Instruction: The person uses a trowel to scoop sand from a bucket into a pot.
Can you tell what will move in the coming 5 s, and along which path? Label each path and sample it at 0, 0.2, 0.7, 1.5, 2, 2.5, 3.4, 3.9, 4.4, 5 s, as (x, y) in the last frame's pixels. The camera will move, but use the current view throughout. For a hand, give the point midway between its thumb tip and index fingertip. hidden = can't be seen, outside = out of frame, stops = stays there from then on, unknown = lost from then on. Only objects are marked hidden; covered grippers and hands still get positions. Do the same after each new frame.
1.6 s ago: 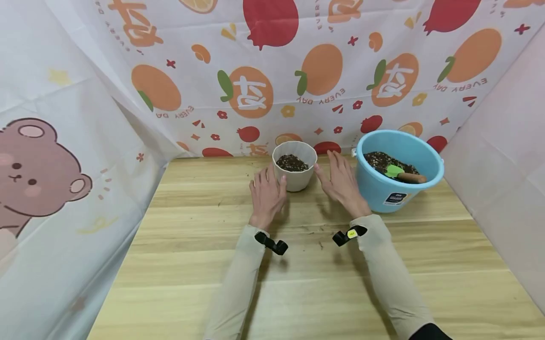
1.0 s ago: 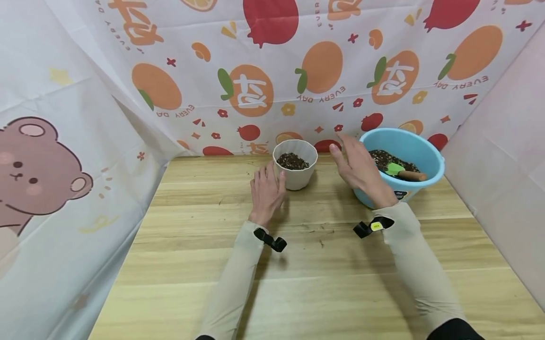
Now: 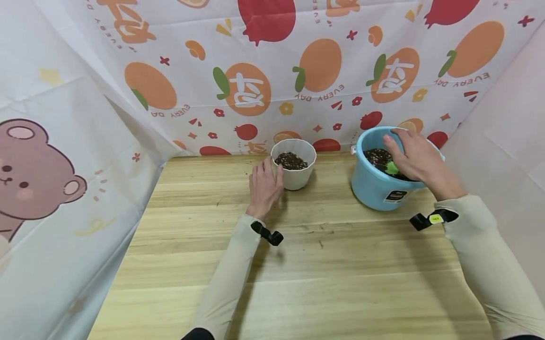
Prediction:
green trowel with wooden handle: (394, 169) (394, 169) (394, 169) (397, 170) (399, 170) (404, 165) (403, 158) stops
right hand: (375, 133) (379, 141) (384, 157) (386, 169) (392, 176) (399, 167) (408, 163) (405, 162) (397, 158) (397, 159)

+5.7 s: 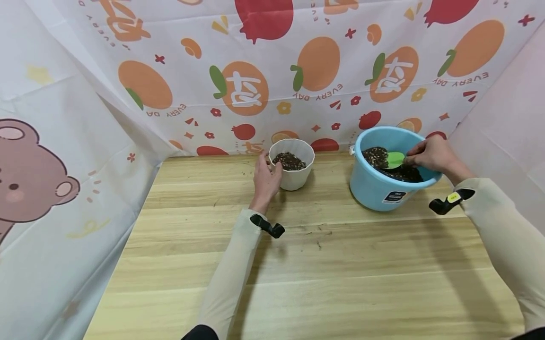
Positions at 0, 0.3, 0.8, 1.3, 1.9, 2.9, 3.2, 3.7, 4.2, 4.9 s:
green trowel with wooden handle: (400, 159) (398, 158) (394, 160) (393, 160) (396, 158) (404, 151) (406, 151) (404, 144) (396, 138) (372, 136)
right hand: (393, 159) (391, 160) (385, 161) (385, 160) (387, 158) (395, 151) (398, 149) (397, 145) (387, 139) (365, 136)

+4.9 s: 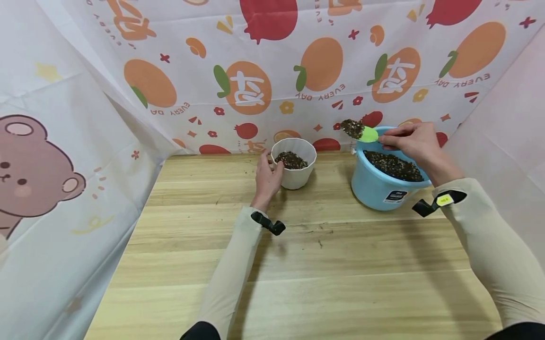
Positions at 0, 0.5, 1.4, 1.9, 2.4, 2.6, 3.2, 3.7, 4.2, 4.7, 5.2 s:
green trowel with wooden handle: (374, 136) (357, 137) (331, 145) (324, 150) (320, 151) (318, 152) (316, 152) stops
right hand: (367, 136) (350, 136) (322, 146) (316, 150) (311, 153) (308, 153) stops

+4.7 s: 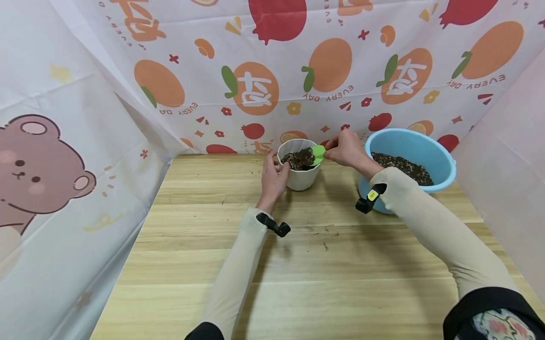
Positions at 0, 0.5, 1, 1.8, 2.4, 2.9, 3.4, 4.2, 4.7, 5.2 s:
green trowel with wooden handle: (321, 151) (322, 149) (321, 148) (322, 147) (324, 144) (331, 140) (354, 134) (427, 135) (439, 151) (442, 158)
right hand: (311, 153) (312, 153) (313, 151) (314, 149) (314, 145) (324, 139) (349, 133) (423, 134) (432, 149) (438, 156)

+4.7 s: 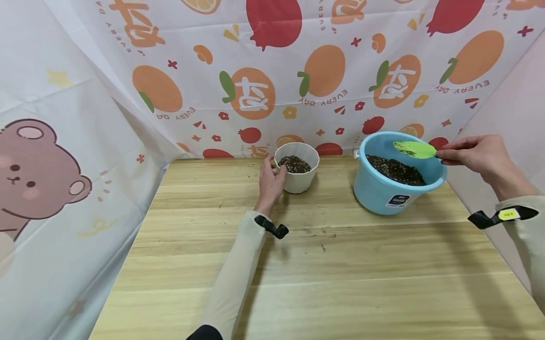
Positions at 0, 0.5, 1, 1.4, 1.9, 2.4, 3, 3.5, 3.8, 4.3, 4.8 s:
green trowel with wooden handle: (430, 151) (433, 159) (431, 168) (433, 171) (436, 173) (436, 174) (428, 177) (424, 178) (421, 179) (413, 179) (412, 178)
right hand: (423, 149) (429, 156) (428, 164) (427, 167) (430, 166) (431, 166) (421, 171) (418, 175) (415, 174) (406, 176) (403, 175)

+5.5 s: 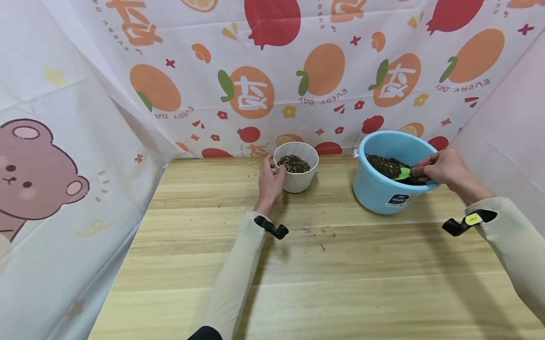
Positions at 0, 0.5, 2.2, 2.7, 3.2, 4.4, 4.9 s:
green trowel with wooden handle: (407, 173) (407, 170) (416, 159) (417, 154) (408, 148) (367, 140) (348, 143)
right hand: (401, 170) (402, 168) (408, 157) (410, 152) (401, 147) (361, 138) (341, 141)

